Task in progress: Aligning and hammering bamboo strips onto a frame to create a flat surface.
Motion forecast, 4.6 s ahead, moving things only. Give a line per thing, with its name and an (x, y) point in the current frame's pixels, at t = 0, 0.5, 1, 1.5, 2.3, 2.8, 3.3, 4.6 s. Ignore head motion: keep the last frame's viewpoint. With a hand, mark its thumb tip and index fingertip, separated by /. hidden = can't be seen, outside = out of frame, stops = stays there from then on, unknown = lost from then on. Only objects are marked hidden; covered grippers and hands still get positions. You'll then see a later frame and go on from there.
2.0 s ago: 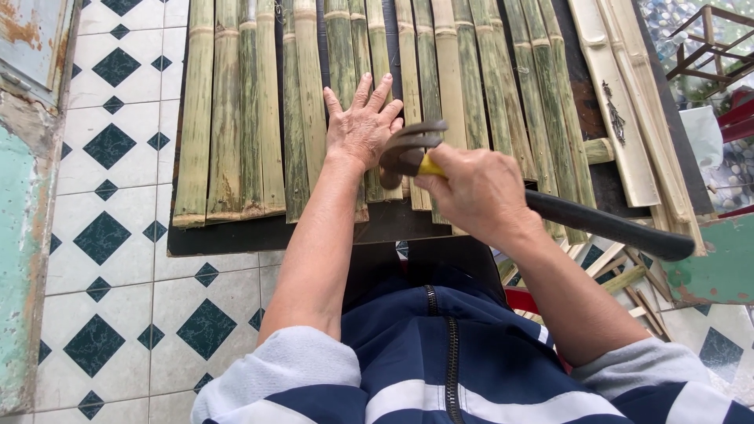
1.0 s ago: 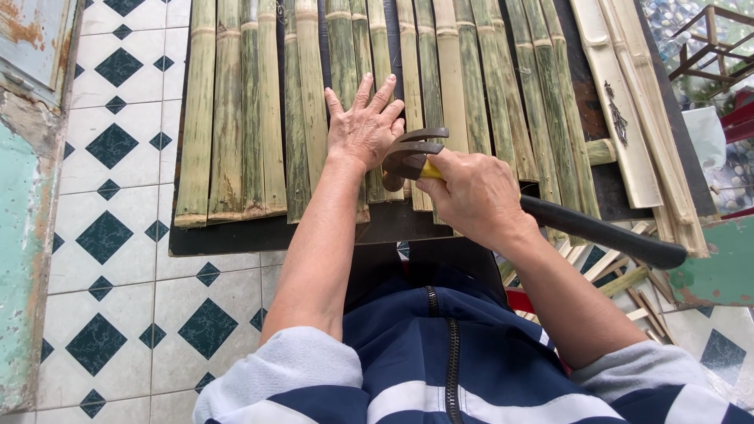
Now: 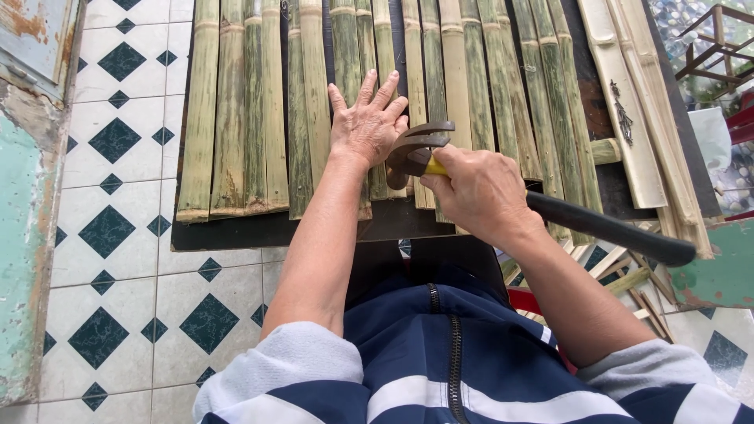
claw hammer with yellow and black handle: (527, 199) (524, 202) (523, 198) (524, 199) (502, 136) (413, 139) (271, 178) (274, 194)
left hand: (403, 116)/(405, 102) (407, 113)/(408, 100) (403, 114)/(404, 107) (404, 114)/(404, 108) (405, 102)/(402, 75) (476, 84)/(455, 22) (348, 135)/(333, 148) (386, 187)/(351, 173)
right hand: (428, 174)/(444, 168) (419, 175)/(444, 176) (417, 171)/(446, 176) (418, 173)/(445, 174) (464, 132)/(467, 142) (454, 74)/(426, 38) (358, 118)/(351, 72) (365, 125)/(357, 88)

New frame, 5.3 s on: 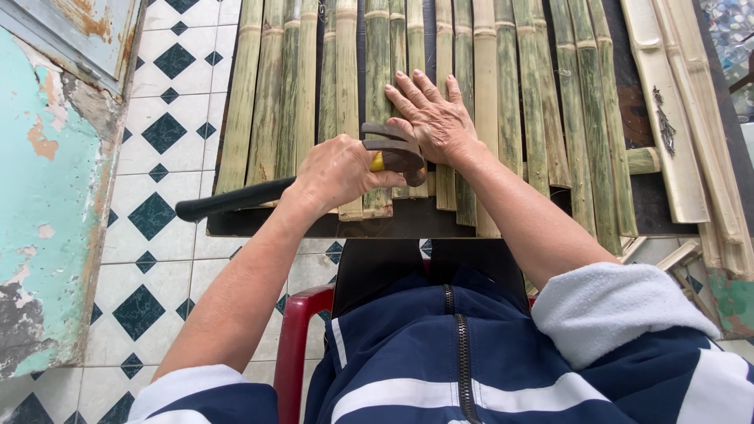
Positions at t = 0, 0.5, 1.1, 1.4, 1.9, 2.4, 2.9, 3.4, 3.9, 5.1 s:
left hand: (409, 182)/(369, 174) (409, 183)/(374, 174) (409, 184)/(367, 179) (407, 176)/(377, 157) (408, 177)/(378, 156) (407, 182)/(380, 165) (407, 182)/(381, 165) (407, 183)/(368, 178) (407, 184)/(356, 185) (412, 180)/(374, 170)

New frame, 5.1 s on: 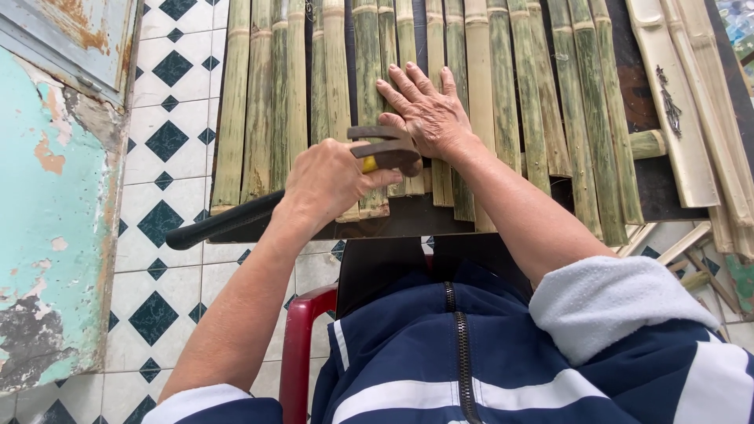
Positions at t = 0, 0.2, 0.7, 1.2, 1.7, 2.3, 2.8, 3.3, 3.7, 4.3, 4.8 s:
claw hammer with yellow and black handle: (296, 193) (299, 201) (294, 191) (300, 198) (299, 201) (298, 203) (300, 201) (305, 204) (306, 209) (298, 197) (300, 205)
left hand: (404, 180)/(366, 171) (405, 189)/(361, 181) (403, 175)/(363, 162) (410, 186)/(350, 194) (406, 187)/(347, 196) (410, 188)/(355, 191) (410, 185)/(354, 188) (406, 185)/(354, 195) (412, 184)/(358, 191) (403, 170)/(378, 145) (410, 188)/(353, 190)
right hand: (384, 117)/(379, 80) (381, 115)/(383, 77) (397, 154)/(374, 87) (379, 129)/(372, 87) (379, 129)/(373, 87) (378, 130)/(372, 87) (381, 129)/(371, 86) (381, 126)/(373, 84) (377, 122)/(372, 82) (383, 137)/(372, 86) (376, 126)/(372, 84)

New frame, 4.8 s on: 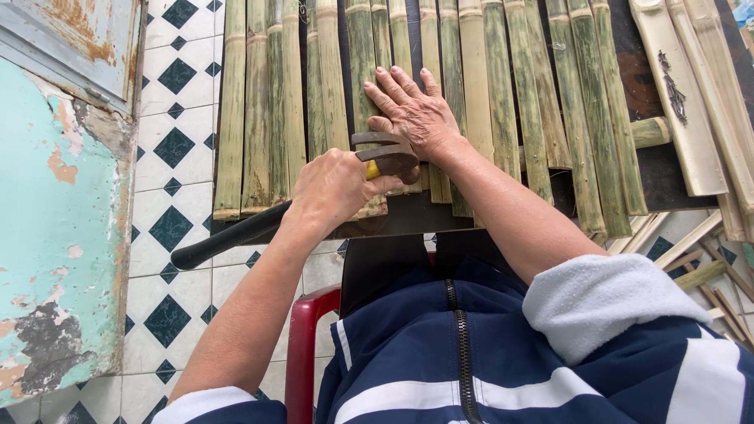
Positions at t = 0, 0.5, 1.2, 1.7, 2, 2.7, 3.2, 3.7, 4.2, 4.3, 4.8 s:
left hand: (406, 185)/(350, 190) (400, 172)/(376, 156) (401, 176)/(372, 165) (399, 183)/(355, 186) (400, 183)/(353, 190) (398, 182)/(344, 201) (393, 172)/(372, 172) (402, 184)/(352, 196) (393, 172)/(376, 149) (394, 173)/(374, 154) (399, 182)/(358, 190)
right hand: (372, 124)/(366, 83) (381, 148)/(369, 83) (373, 122)/(366, 82) stops

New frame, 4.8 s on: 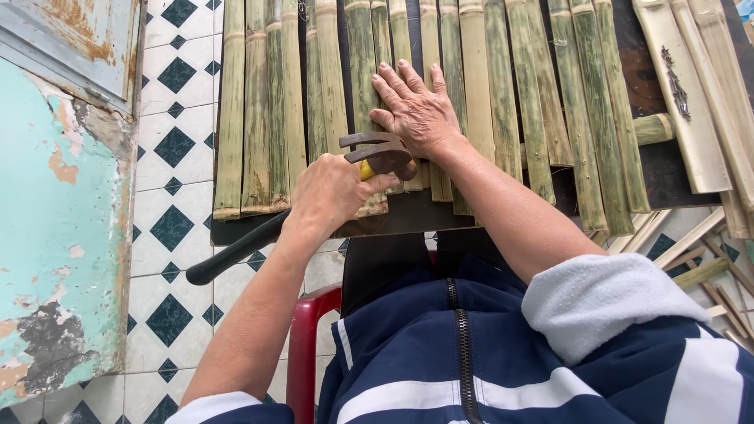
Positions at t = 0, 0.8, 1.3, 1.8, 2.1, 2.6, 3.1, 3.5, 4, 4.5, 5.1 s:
claw hammer with yellow and black handle: (299, 212) (300, 212) (296, 206) (298, 217) (301, 214) (301, 218) (352, 171) (436, 155) (544, 193) (542, 158) (534, 151)
left hand: (400, 180)/(359, 189) (399, 178)/(359, 189) (391, 170)/(374, 158) (401, 184)/(351, 201) (396, 177)/(360, 191) (403, 185)/(361, 188) (327, 96)/(354, 124) (429, 142)/(454, 104) (413, 212)/(411, 137) (426, 121)/(428, 79) (427, 118)/(418, 78)
right hand: (373, 115)/(374, 76) (373, 113)/(373, 75) (373, 114)/(373, 76) (372, 114)/(373, 77) (373, 113)/(374, 75) (373, 112)/(374, 75) (414, 68)/(403, 38) (423, 159)/(416, 100) (458, 174)/(464, 170) (442, 156)/(476, 158) (424, 163)/(466, 160)

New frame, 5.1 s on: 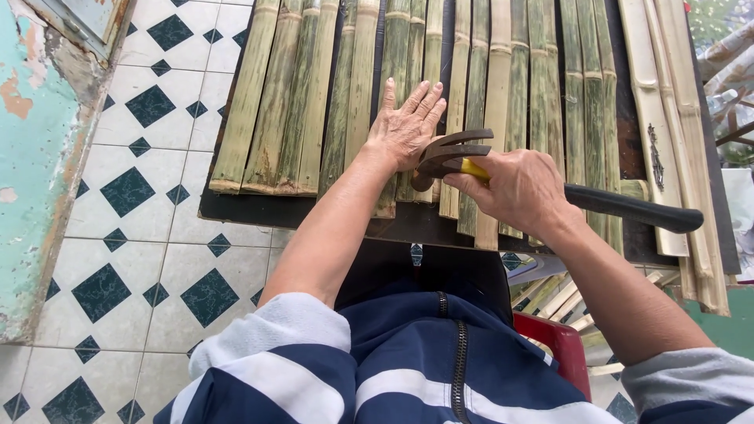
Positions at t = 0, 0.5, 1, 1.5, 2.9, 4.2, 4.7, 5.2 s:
left hand: (448, 138)/(444, 99) (424, 142)/(443, 106) (456, 135)/(447, 101) (454, 133)/(442, 106) (459, 131)/(443, 107) (431, 136)/(445, 102) (456, 130)/(441, 110) (420, 148)/(444, 102)
right hand: (448, 178)/(485, 184) (457, 171)/(490, 177) (449, 182)/(475, 181) (462, 169)/(474, 161) (450, 179)/(469, 170) (457, 165)/(472, 158) (452, 176)/(471, 168) (458, 164)/(474, 159)

